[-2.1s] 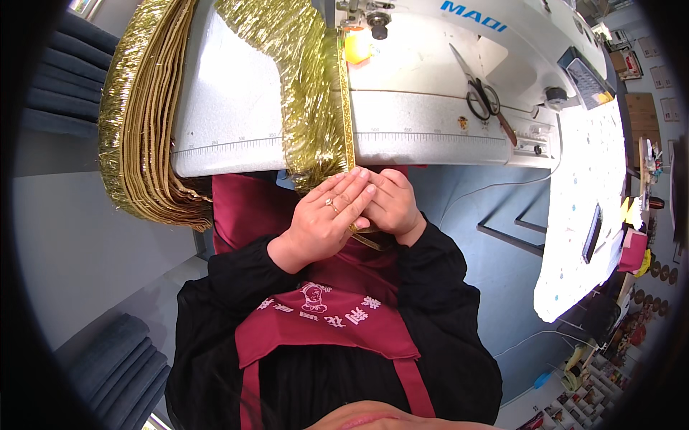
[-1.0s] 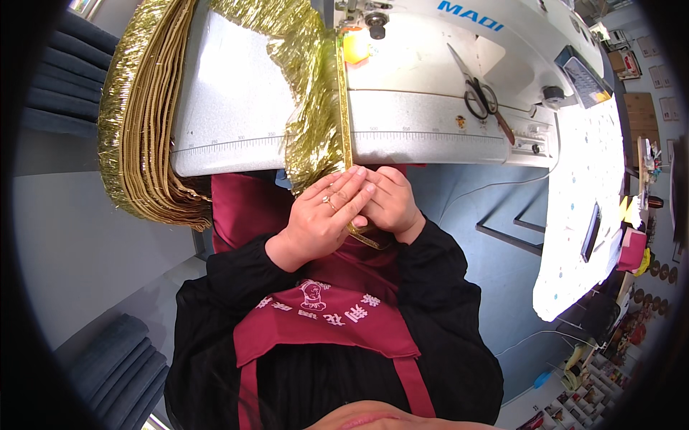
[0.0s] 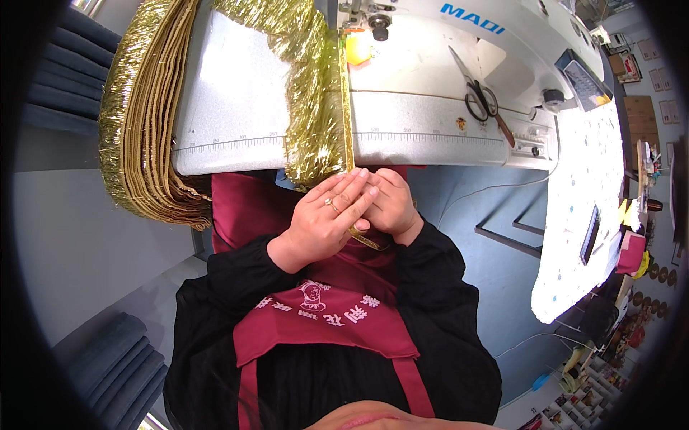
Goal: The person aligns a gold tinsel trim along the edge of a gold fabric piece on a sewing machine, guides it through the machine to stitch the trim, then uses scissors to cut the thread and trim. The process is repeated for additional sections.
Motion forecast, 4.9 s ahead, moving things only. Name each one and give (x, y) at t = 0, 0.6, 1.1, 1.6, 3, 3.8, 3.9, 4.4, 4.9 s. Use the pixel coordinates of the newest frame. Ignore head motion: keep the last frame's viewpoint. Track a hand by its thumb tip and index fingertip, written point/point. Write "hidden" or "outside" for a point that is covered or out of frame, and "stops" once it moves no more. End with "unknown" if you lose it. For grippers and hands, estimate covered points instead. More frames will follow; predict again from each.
gold tinsel fringe strip: (315, 107) (318, 109) (315, 83) (303, 98) (294, 89) (292, 100) stops
left hand: (370, 222)/(374, 186) (369, 222)/(374, 188) (333, 180)/(365, 166) outside (328, 189)/(334, 182) (343, 195)/(368, 178) (343, 194)/(368, 173) (360, 216)/(370, 186) (364, 219)/(370, 185)
right hand: (354, 203)/(351, 189) (357, 200)/(352, 188) (359, 201)/(350, 190) (343, 205)/(332, 197) (304, 169)/(299, 155) (354, 156)/(360, 138) (353, 158)/(355, 140) (356, 192)/(352, 181) (354, 197)/(350, 184)

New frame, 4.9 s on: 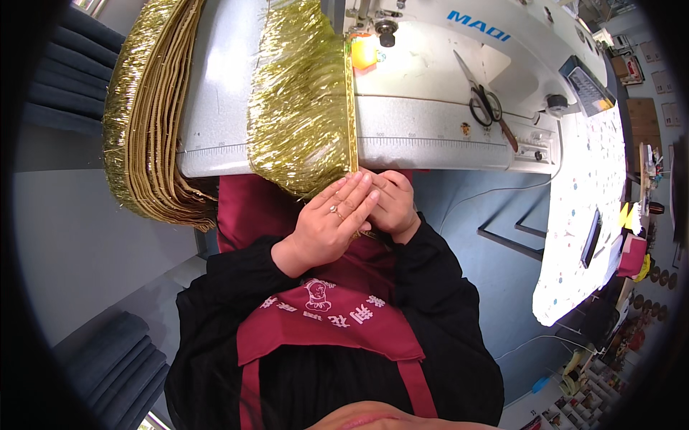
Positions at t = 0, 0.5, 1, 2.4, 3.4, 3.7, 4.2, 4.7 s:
narrow gold sequin ribbon: (351, 114) (350, 113) (350, 114) (337, 110) (344, 114) (343, 114) (332, 123) (327, 118)
left hand: (369, 223)/(375, 190) (366, 224)/(373, 192) (368, 225)/(374, 193) (349, 212)/(368, 184) (353, 218)/(353, 206) (353, 220)/(353, 207) (337, 225)/(348, 197) (332, 208)/(340, 188)
right hand: (359, 200)/(355, 188) (357, 200)/(353, 186) (356, 198)/(353, 184) (332, 199)/(365, 176) (368, 175)/(383, 172) (352, 167)/(361, 135) (345, 171)/(341, 135) (337, 223)/(330, 220)

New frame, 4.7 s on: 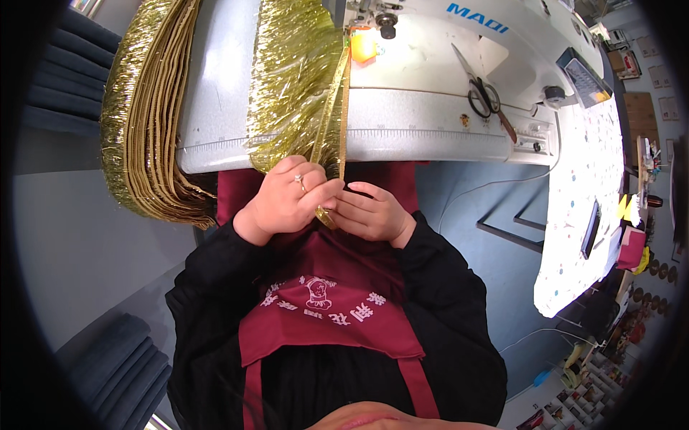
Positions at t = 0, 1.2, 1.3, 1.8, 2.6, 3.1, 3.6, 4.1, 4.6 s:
narrow gold sequin ribbon: (327, 111) (332, 104) (332, 102) (335, 109) (352, 111) stops
left hand: (334, 201)/(342, 180) (327, 193)/(326, 176) (327, 199)/(330, 177) (337, 217)/(345, 181) (365, 224)/(379, 189) stops
right hand: (339, 217)/(331, 213) (336, 199)/(334, 192) (316, 205)/(309, 193) (367, 217)/(356, 206) (365, 192)/(360, 181) (361, 199)/(359, 187) stops

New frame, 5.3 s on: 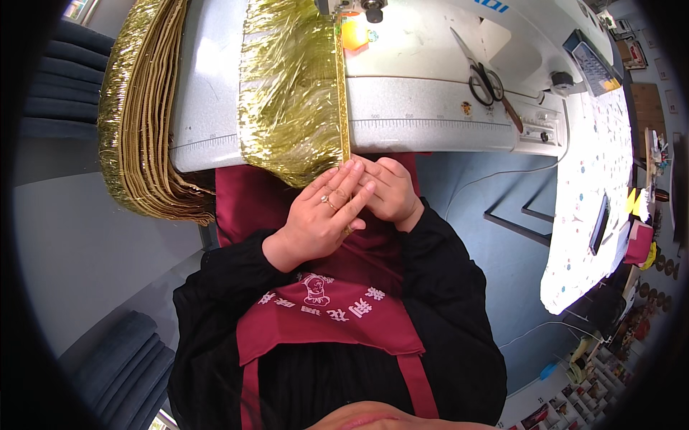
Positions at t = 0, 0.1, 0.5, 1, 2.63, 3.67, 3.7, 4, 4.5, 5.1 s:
narrow gold sequin ribbon: (342, 99) (342, 99) (342, 98) (316, 89) (334, 98) (345, 101) stops
left hand: (363, 222)/(371, 180) (364, 222)/(371, 180) (363, 217)/(369, 179) (339, 197)/(346, 163) (356, 212)/(358, 191) (370, 227)/(373, 189) stops
right hand: (355, 189)/(349, 177) (354, 189)/(349, 176) (354, 189)/(350, 177) (329, 158)/(353, 133) (351, 145)/(354, 117) (361, 186)/(357, 174) (361, 186)/(357, 174) (360, 185)/(355, 174) stops

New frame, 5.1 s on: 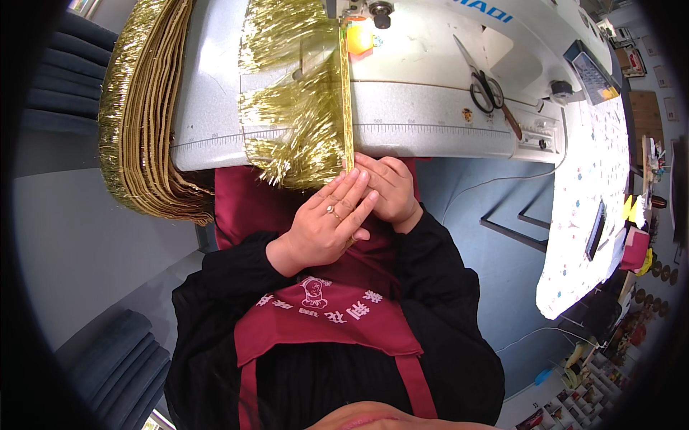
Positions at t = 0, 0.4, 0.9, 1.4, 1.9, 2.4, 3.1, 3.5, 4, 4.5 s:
narrow gold sequin ribbon: (347, 103) (347, 104) (333, 100) (335, 98) (338, 103) (354, 104) (347, 103) (347, 106) (340, 100) (348, 106)
left hand: (369, 231)/(372, 191) (367, 230)/(371, 189) (362, 216)/(374, 181) (357, 218)/(356, 201) (352, 213)/(360, 195) (362, 209)/(387, 191) (248, 71)/(295, 49) (267, 109)/(293, 79) (343, 202)/(359, 165) (362, 219)/(371, 185)
right hand: (359, 188)/(354, 174) (357, 186)/(352, 172) (337, 185)/(369, 181) (282, 126)/(295, 98) (359, 179)/(362, 173) (355, 169)/(351, 150) (347, 169)/(344, 153) (334, 184)/(328, 166) (364, 150)/(357, 132) (355, 196)/(354, 185)

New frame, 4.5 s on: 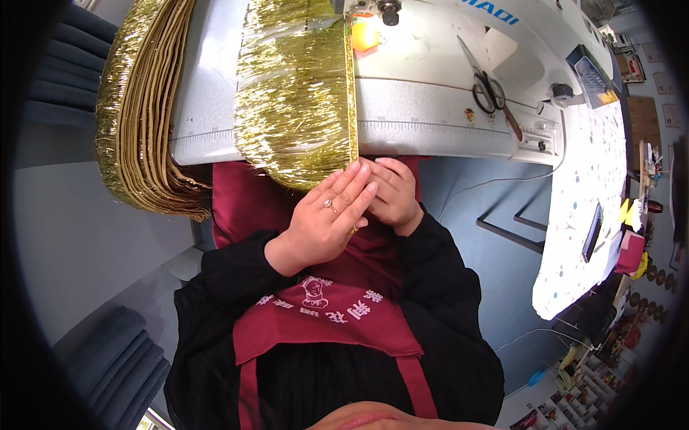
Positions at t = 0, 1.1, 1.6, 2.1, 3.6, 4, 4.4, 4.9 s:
gold tinsel fringe strip: (294, 95) (294, 90) (295, 87) (292, 80) stops
narrow gold sequin ribbon: (351, 102) (349, 99) (350, 96) (336, 90) stops
left hand: (363, 216)/(373, 182) (362, 216)/(368, 179) (360, 210)/(367, 175) (344, 194)/(366, 173) (335, 184)/(342, 155) (330, 160)/(350, 132) unknown
right hand: (356, 193)/(355, 182) (356, 187)/(351, 177) (352, 183)/(351, 172) (340, 194)/(342, 194) (371, 116)/(378, 93) (358, 145)/(364, 89) (412, 150)/(420, 98) (479, 176)/(494, 167)

